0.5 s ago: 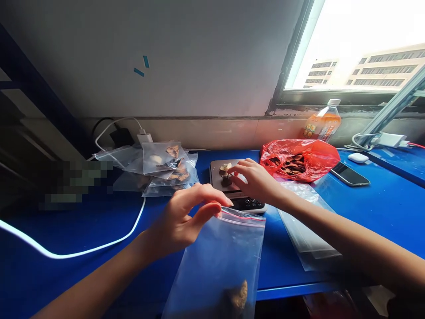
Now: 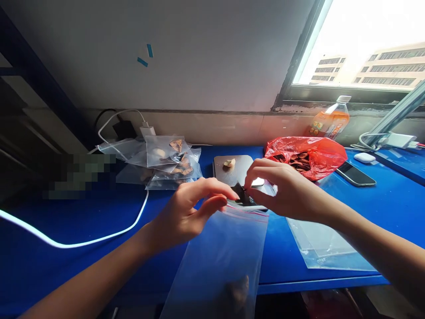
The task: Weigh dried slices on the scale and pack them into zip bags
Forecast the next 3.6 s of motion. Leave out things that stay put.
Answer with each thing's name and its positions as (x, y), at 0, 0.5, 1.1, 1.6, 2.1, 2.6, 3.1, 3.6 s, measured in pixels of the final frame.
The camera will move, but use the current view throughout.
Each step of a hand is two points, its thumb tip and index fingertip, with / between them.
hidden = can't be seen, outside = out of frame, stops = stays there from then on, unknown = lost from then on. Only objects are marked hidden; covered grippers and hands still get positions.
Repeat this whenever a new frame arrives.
clear zip bag with red seal: (222, 264) (219, 265) (216, 258) (227, 231) (239, 232) (242, 235) (247, 247) (269, 280)
pale dried slice: (229, 165) (229, 165) (236, 194) (231, 219) (233, 262) (238, 267) (241, 272) (265, 310)
dark curled dried slice: (242, 195) (232, 279) (231, 257) (243, 244) (252, 234) (256, 236) (255, 243) hidden
brown dried slice: (229, 300) (224, 301) (226, 294) (239, 271) (260, 270) (265, 274) (269, 280) outside
orange-brown dried slice: (240, 292) (236, 304) (232, 278) (243, 248) (257, 248) (260, 251) (263, 254) (287, 281)
left hand: (227, 201)/(235, 202) (227, 200)/(235, 202) (215, 186)/(225, 186) (216, 175)/(212, 166) (213, 180)/(208, 190) (214, 188)/(207, 201) (220, 196)/(214, 210) (231, 211)/(230, 220)
right hand: (247, 190)/(244, 194) (242, 161)/(234, 157) (242, 185)/(239, 190) (251, 185)/(245, 182) (257, 183)/(251, 177) (256, 184)/(250, 179) (248, 197)/(236, 189) (241, 210)/(229, 200)

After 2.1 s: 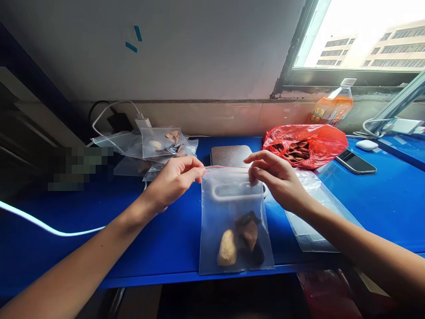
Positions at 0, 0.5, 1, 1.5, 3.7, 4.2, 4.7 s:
clear zip bag with red seal: (234, 220) (237, 223) (242, 233) (263, 264) (148, 135) (172, 138) (172, 138)
pale dried slice: (227, 248) (232, 252) (235, 257) (257, 289) (142, 165) (177, 144) (177, 144)
dark curled dried slice: (246, 222) (249, 223) (249, 230) hidden hidden hidden hidden
brown dried slice: (254, 255) (259, 257) (263, 263) (289, 299) hidden hidden hidden
orange-brown dried slice: (250, 235) (252, 237) (256, 240) (278, 263) (166, 158) (179, 148) (187, 141)
left hand: (207, 170)/(202, 180) (208, 178)/(201, 191) (214, 186)/(208, 199) (226, 201)/(225, 209) (108, 93)/(118, 92) (158, 122)/(148, 104) (161, 146)/(164, 143)
right hand: (252, 173)/(245, 167) (251, 173)/(245, 168) (242, 187)/(231, 179) (236, 199)/(224, 190) (266, 155)/(260, 138) (306, 150)/(301, 154) (283, 147)/(287, 152)

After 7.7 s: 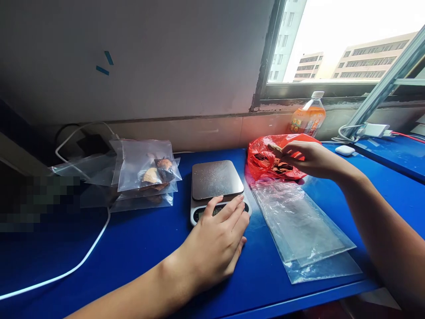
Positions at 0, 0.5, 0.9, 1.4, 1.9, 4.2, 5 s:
long tan dried slice: (276, 149) (237, 166) (207, 174) (213, 175) stops
curled brown dried slice: hidden (245, 174) (215, 185) (213, 189) stops
left hand: (248, 236)/(251, 218) (262, 283)/(266, 270) (254, 285)/(260, 266) (249, 290)/(262, 266) (231, 294)/(248, 273) (230, 290)/(242, 277) (230, 292)/(245, 276)
right hand: (282, 159)/(283, 160) (251, 179)/(245, 180) (222, 181)/(211, 182) (285, 160)/(280, 162) (277, 164)/(281, 169) unknown

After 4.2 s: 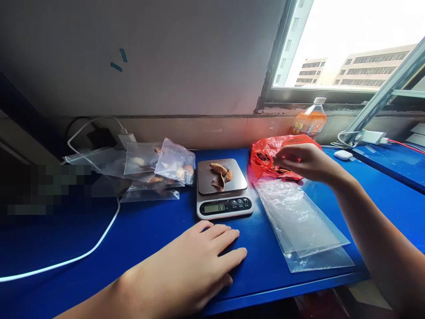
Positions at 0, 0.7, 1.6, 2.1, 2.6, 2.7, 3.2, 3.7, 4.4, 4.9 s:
clear zip bag: (297, 216) (299, 217) (295, 216) (294, 214) (298, 223) (295, 230) (271, 277) (246, 288) (200, 224) (195, 213)
left hand: (235, 274)/(245, 264) (234, 275)/(248, 263) (233, 279)/(248, 263) (233, 279)/(245, 266) (235, 278)/(248, 266) (232, 255)/(251, 247) (224, 230)/(226, 238) (211, 248)/(217, 262) (222, 216)/(201, 163) (210, 216)/(208, 166)

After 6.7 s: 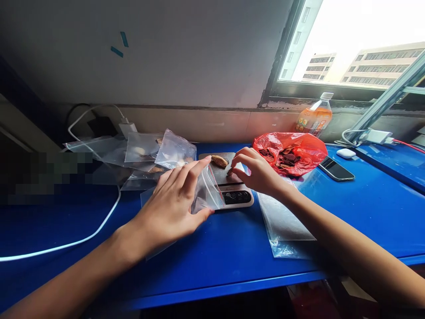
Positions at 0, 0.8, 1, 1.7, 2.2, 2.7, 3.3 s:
clear zip bag: (194, 197) (190, 196) (189, 196) (187, 197) (201, 214) (196, 256) (204, 263)
long tan dried slice: (219, 161) (219, 164) (219, 169) (205, 190) (217, 212) (221, 242) (231, 248)
left hand: (205, 204)/(211, 160) (204, 202)/(208, 158) (204, 202)/(208, 158) (208, 200)/(205, 153) (193, 161)/(191, 158) (208, 183)/(203, 177) (215, 193)/(215, 187)
right hand: (234, 170)/(233, 172) (226, 166)/(226, 166) (227, 169)/(228, 172) (220, 184)/(219, 180) (231, 176)/(233, 169) (224, 195)/(220, 178) (222, 199)/(222, 187)

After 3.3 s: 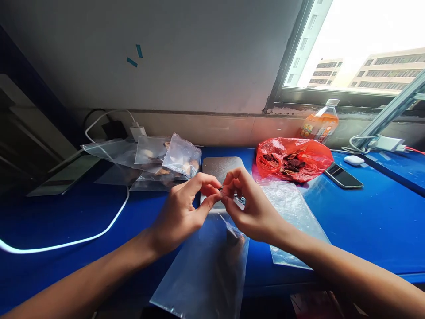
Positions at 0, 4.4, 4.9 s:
clear zip bag: (207, 264) (143, 147) (143, 147)
long tan dried slice: (234, 251) (160, 145) (160, 145)
left hand: (219, 196)/(219, 190) (188, 177)/(197, 172) (187, 183)/(197, 180)
right hand: (226, 202)/(226, 191) (283, 157)/(281, 161) (276, 165)/(272, 164)

